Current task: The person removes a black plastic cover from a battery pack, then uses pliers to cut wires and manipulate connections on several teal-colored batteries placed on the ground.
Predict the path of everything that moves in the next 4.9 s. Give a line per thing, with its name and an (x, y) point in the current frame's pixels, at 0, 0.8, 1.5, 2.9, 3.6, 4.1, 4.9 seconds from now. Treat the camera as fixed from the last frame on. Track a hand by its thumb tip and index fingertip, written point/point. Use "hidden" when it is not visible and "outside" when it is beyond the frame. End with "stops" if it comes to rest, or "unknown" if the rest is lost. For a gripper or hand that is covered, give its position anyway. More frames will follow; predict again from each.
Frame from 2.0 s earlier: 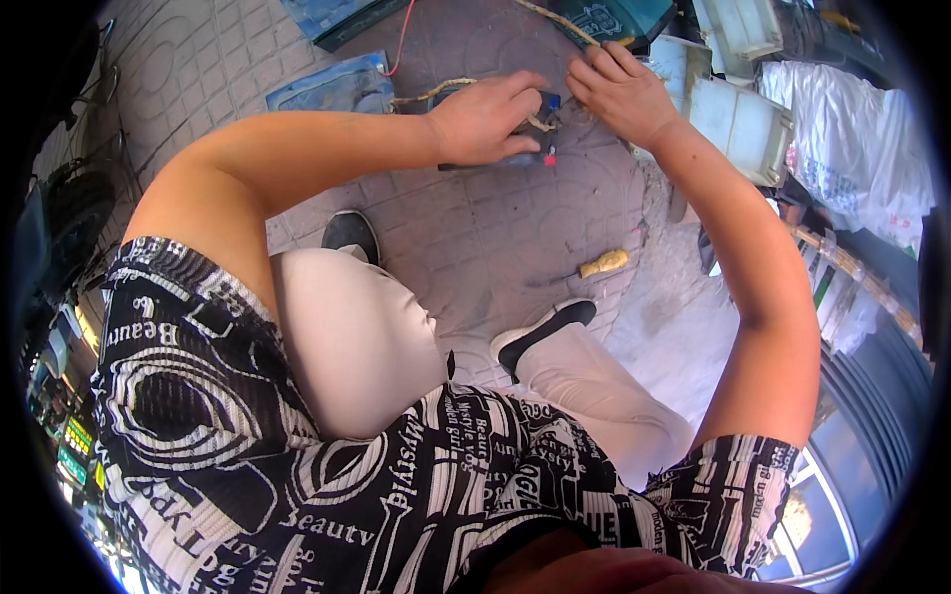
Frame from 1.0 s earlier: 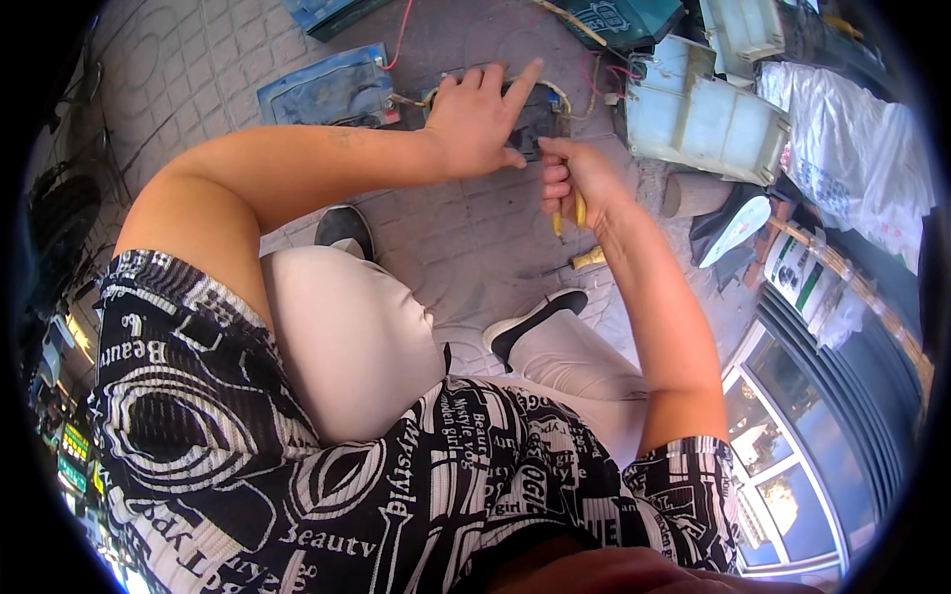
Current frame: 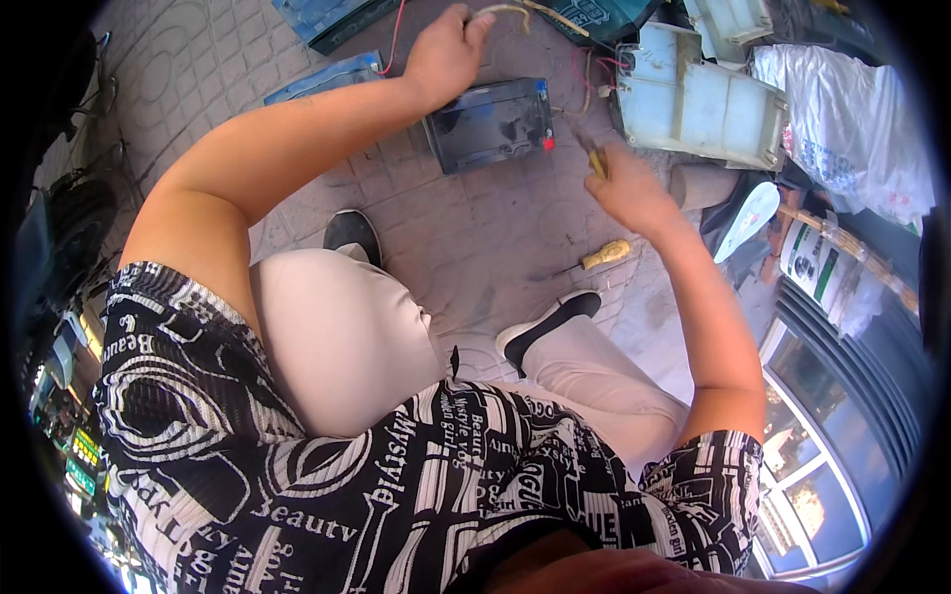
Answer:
yellow-handled pliers: (593, 154) (578, 157) (466, 134) (432, 97) (416, 94) (407, 108) (414, 95)
short beige wire: (487, 10) (458, 57) (442, 34) (376, 28) stops
blue battery: (327, 80) (327, 80) (327, 80) (320, 111) (300, 110) stops
left hand: (495, 32)/(481, 31) (414, 37)/(396, 4) (405, 63)/(400, 72) (355, 140)/(364, 48) (356, 135)/(335, 54) stops
right hand: (592, 175)/(601, 160) (576, 169)/(583, 150) (500, 157)/(504, 139) (468, 123)/(473, 84) (458, 118)/(457, 85) (416, 136)/(432, 143) (442, 108)/(444, 88)

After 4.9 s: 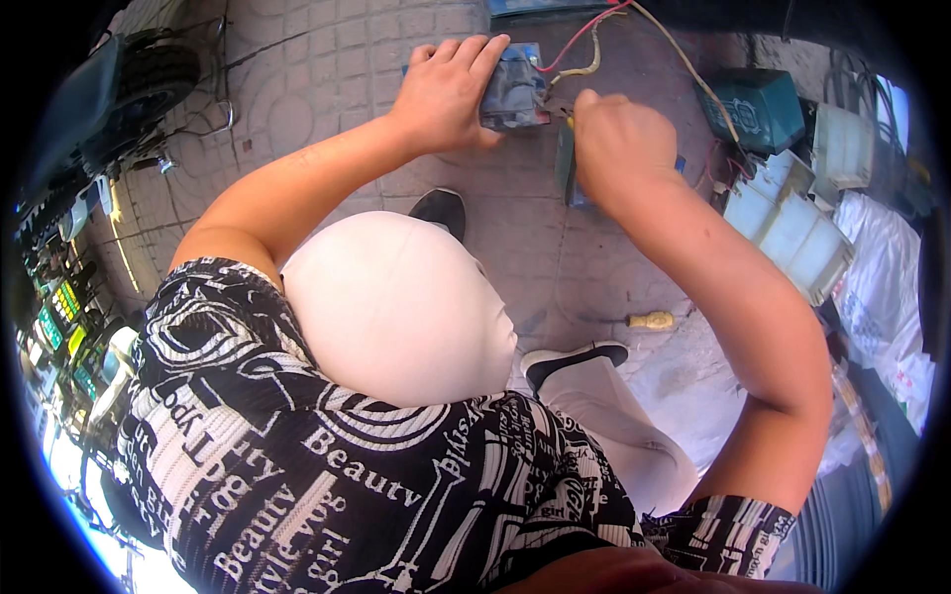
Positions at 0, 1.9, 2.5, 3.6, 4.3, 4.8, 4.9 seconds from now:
yellow-handled pliers: (569, 117) (596, 98) (577, 54) (573, 47) (574, 61) (634, 107) (651, 127)
red wire: (582, 28) (574, 15) (571, 11) (566, 14) (571, 10) outside outside
blue battery: (478, 88) (485, 98) (485, 94) (482, 85) (482, 84) (520, 99) (520, 99)
left hand: (490, 124)/(504, 36) (540, 43)/(543, 53) (530, 36)/(534, 27) (529, 35)/(527, 39) (532, 35)/(527, 41) (595, 10)/(594, 10) (637, 32)/(637, 22)
right hand: (590, 143)/(599, 124) (633, 115)/(640, 107) (603, 61)/(605, 24) (591, 49)/(595, 27) (601, 70)/(603, 66) (634, 117)/(647, 119) (642, 132)/(657, 141)

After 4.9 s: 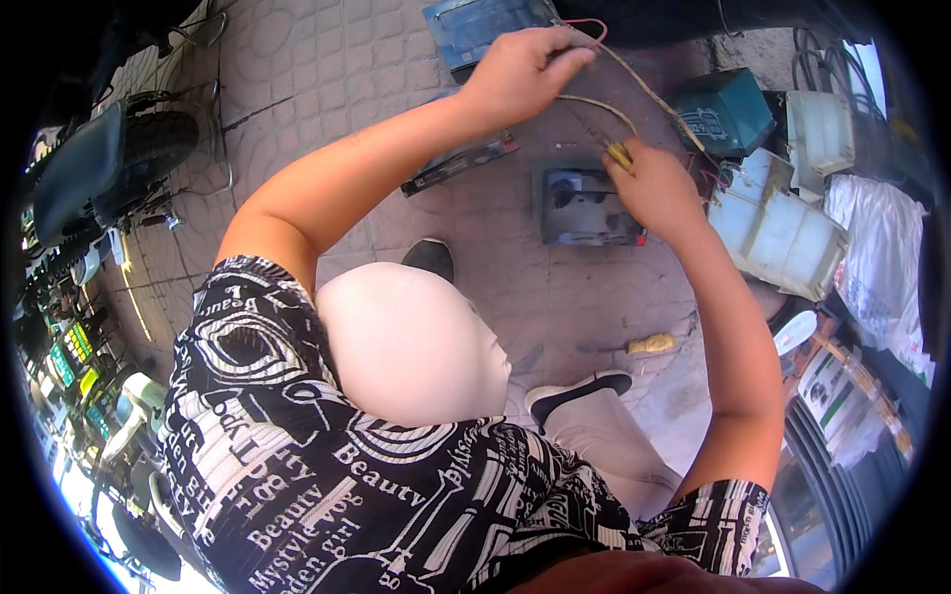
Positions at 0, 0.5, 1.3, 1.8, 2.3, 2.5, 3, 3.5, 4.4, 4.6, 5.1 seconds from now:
yellow-handled pliers: (617, 153) (666, 185) (645, 98) (624, 77) (615, 68) (614, 72) (611, 85) (609, 91) (615, 206) (649, 212) (631, 115)
red wire: (594, 22) (611, 34) (558, 142) (564, 146) (562, 138) (553, 144) (553, 144) (553, 144) (553, 144) (576, 174) (515, 76)
blue battery: (483, 31) (483, 31) (483, 31) (483, 31) (483, 31) (528, 44) (543, 60) (546, 61) (524, 54) stops
long beige cable: (654, 98) (661, 112) (596, 190) (603, 167) (607, 167) (592, 163) (592, 163) (592, 163) (577, 194) (617, 196) (584, 111)
left hand: (586, 61)/(586, 51) (596, 91)/(585, 75) (552, 87)/(548, 98) (576, 99)/(565, 116) (585, 90)/(572, 100) (560, 86)/(562, 61) (516, 105)/(576, 39) (520, 106)/(579, 40) (545, 125)/(596, 85) (565, 130)/(581, 119) (553, 74)/(557, 86)
right hand: (607, 159)/(625, 165) (644, 176)/(647, 199) (663, 112)/(669, 94) (652, 87)/(643, 51) (637, 69)/(628, 43) (637, 71)/(631, 53) (638, 84)/(635, 75) (614, 119)/(626, 118) (636, 225)/(642, 196) (664, 235)/(668, 208) (642, 140)/(649, 103)

